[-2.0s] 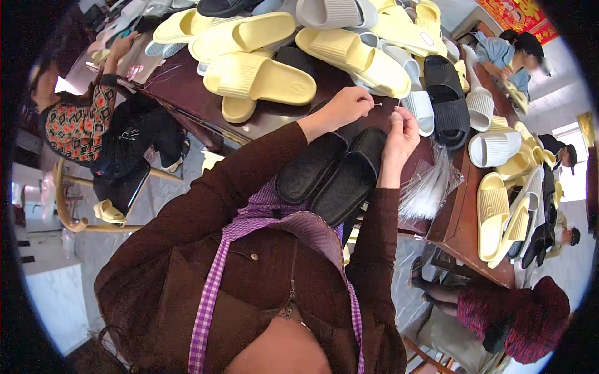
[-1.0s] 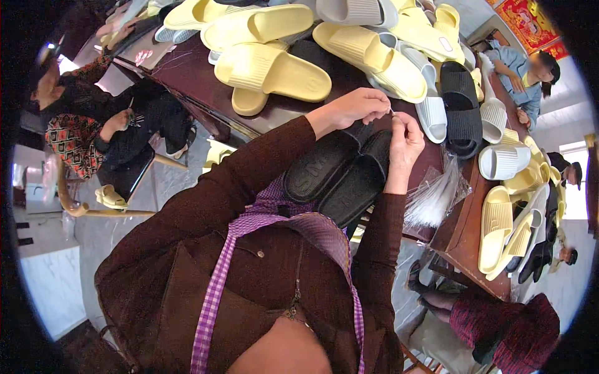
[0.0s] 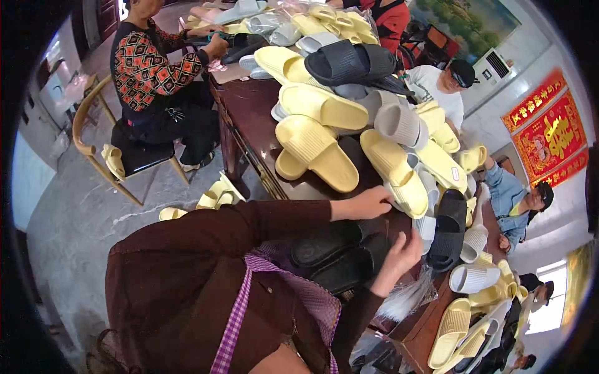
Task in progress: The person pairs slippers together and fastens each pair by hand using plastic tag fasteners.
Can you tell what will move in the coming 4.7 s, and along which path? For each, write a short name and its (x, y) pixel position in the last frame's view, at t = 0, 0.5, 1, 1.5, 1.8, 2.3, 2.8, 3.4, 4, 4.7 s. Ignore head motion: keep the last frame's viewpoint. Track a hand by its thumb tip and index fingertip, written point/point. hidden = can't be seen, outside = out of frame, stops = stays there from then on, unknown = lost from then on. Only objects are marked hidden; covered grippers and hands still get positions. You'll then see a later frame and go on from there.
pair of black slippers: (342, 254) (349, 247) (443, 261) hidden hidden hidden hidden (490, 295) stops
black slipper: (335, 64) (335, 64) (335, 64) (335, 64) (335, 64) (335, 64) (335, 64) (335, 64) (340, 66) (369, 173)
black slipper: (373, 61) (373, 61) (373, 61) (373, 61) (373, 61) (373, 61) (373, 61) (373, 61) (376, 67) (423, 212)
clear plastic tag fastener: (393, 208) (383, 221) hidden hidden hidden hidden hidden hidden hidden hidden
left hand: (387, 207)/(390, 202) (337, 218)/(341, 209) (302, 178)/(350, 66) unknown
right hand: (405, 233)/(408, 232) (354, 247)/(360, 257) (453, 277)/(457, 282) (522, 274)/(514, 264) (566, 271)/(543, 259) (577, 211)/(557, 196) (582, 126)/(560, 109) (532, 149)/(525, 133) (539, 193)/(541, 179) (452, 251)/(455, 242)

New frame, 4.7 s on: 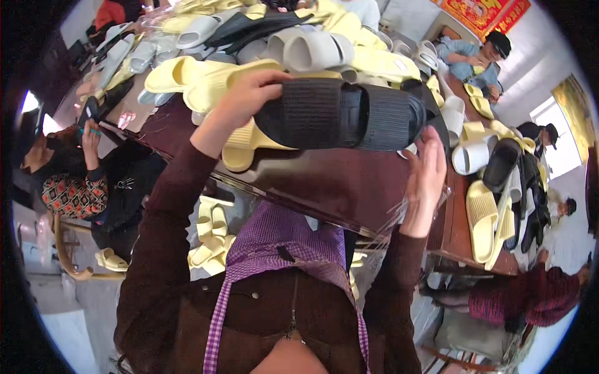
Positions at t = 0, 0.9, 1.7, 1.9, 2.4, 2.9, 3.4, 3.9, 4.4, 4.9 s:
black slipper: (309, 113) (354, 149) (361, 212) (373, 220) (379, 208) (374, 204) (316, 165) (321, 169) stops
black slipper: (386, 118) (432, 183) (424, 236) (430, 229) (422, 244) (418, 237) (363, 188) stops
clear plastic tag fastener: hidden hidden hidden hidden hidden hidden hidden hidden (368, 242) (391, 246)
left hand: (278, 88)/(288, 79) (315, 128)/(320, 118) (361, 132)/(364, 137) (382, 138)/(381, 145) (406, 138)/(402, 149) (408, 125)/(397, 132) (338, 109)/(342, 102) (362, 217)/(369, 207) (368, 237)/(379, 233) (381, 231)/(386, 229)
right hand: (436, 142)/(435, 131) (459, 202)/(458, 196) (458, 202)/(455, 191) (450, 192)/(447, 184) (454, 197)/(449, 190) (452, 185)/(446, 180) (418, 144)/(419, 137) (379, 262)/(378, 260) (355, 254)/(351, 255) (382, 272)/(378, 274)

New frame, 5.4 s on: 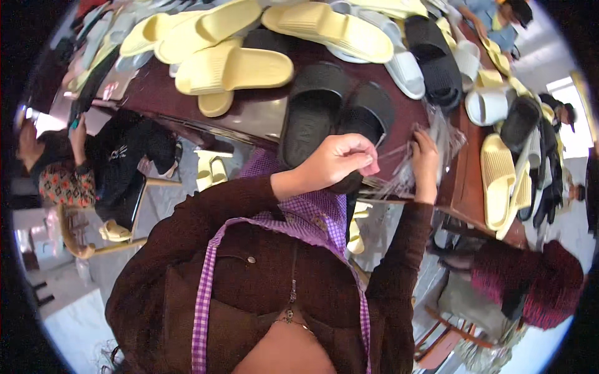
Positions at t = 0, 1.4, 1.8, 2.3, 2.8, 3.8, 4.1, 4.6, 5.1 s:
clear plastic tag fastener: (391, 152) (327, 163) (355, 134) hidden hidden hidden hidden (334, 79) (331, 76)
left hand: (369, 159)/(372, 160) (301, 185)/(296, 179) (334, 153)/(330, 150) (345, 136)/(341, 132) (332, 136)/(331, 132) (340, 153)/(340, 147) (339, 151)/(338, 145) (322, 122)/(327, 118) (320, 118)/(323, 116)
right hand: (416, 143)/(417, 132) (361, 153)/(359, 150) (371, 132)/(368, 125) (393, 91)/(403, 99) (387, 80)/(388, 80) (350, 71)/(348, 72) (348, 76)/(346, 77) (340, 79)/(336, 82) (338, 77)/(333, 77)

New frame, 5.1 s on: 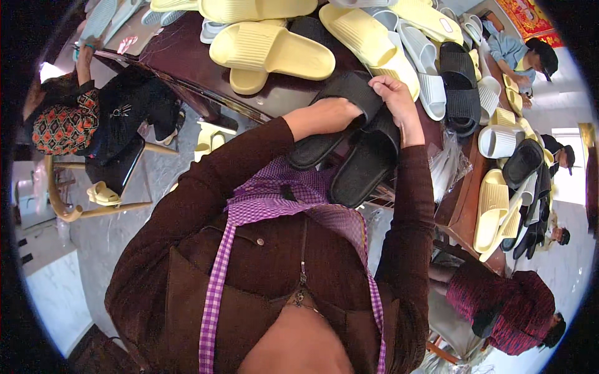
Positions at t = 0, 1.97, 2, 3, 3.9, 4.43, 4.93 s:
black slipper: (334, 120) (322, 137) (321, 137) (322, 138) (324, 148) stops
clear plastic tag fastener: (368, 82) (352, 90) (352, 90) (353, 92) (387, 84) (394, 86) (389, 93)
left hand: (348, 119)/(351, 118) (335, 141)/(337, 139) (335, 141)/(337, 140) (339, 140)/(338, 140) (388, 89)/(389, 92) (385, 80)/(385, 82) (386, 86)/(386, 86)
right hand: (374, 84)/(369, 83) (361, 101)/(357, 100) (360, 100)/(356, 100) (361, 100)/(365, 99) (389, 84)/(387, 85) (403, 93)/(395, 93) (393, 98)/(394, 97)

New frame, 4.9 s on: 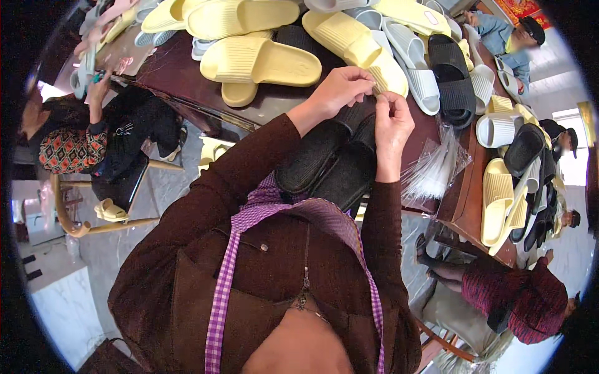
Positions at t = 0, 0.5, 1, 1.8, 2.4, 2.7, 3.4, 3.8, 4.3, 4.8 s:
black slipper: (316, 152) (316, 152) (316, 152) (320, 138) (458, 163) (486, 183) (504, 168) (501, 168) (498, 172) (494, 178)
black slipper: (351, 171) (351, 171) (351, 171) (372, 158) (511, 171) (520, 189) (529, 166) (529, 166) (525, 177) (520, 189)
left hand: (372, 85)/(373, 85) (371, 85)/(372, 87) (370, 87)/(372, 88) (300, 113)/(301, 104) (293, 123)/(296, 117) (295, 122)/(298, 116) (293, 119)/(297, 114) (300, 102)/(298, 76) unknown
right hand: (381, 97)/(383, 95) (379, 99)/(381, 98) (379, 98)/(379, 97) (341, 154)/(357, 157) (482, 193)/(487, 194) (499, 198)/(512, 190) (520, 187)/(526, 180) (517, 184)/(525, 179) (522, 176)/(530, 174) (388, 112)/(384, 94)

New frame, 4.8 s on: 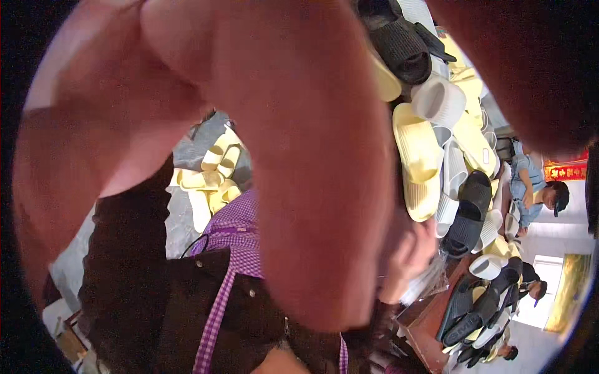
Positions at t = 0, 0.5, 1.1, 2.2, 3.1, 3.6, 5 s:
yellow slipper: (339, 127) (339, 127) (341, 142) (411, 229) (466, 294) (466, 303) (459, 306)
yellow slipper: (384, 79) (384, 79) (384, 79) (449, 273) (477, 273) (489, 269) (488, 279)
nested pair of black slippers: (398, 42) (398, 42) (398, 42) (398, 42) (398, 42) (398, 42) (398, 130)
left hand: (223, 40)/outside (332, 23)/(346, 11) (321, 94)/(329, 92) (397, 275)/(422, 254) (351, 209)/(358, 191) (332, 97)/(332, 92) (363, 135)/(380, 120)
right hand: (413, 236)/(420, 223) (353, 225)/(357, 217) (380, 196)/(400, 181) (425, 274)/(447, 252) (462, 313)/(471, 318) (457, 301)/(468, 292) (411, 272)/(420, 263)

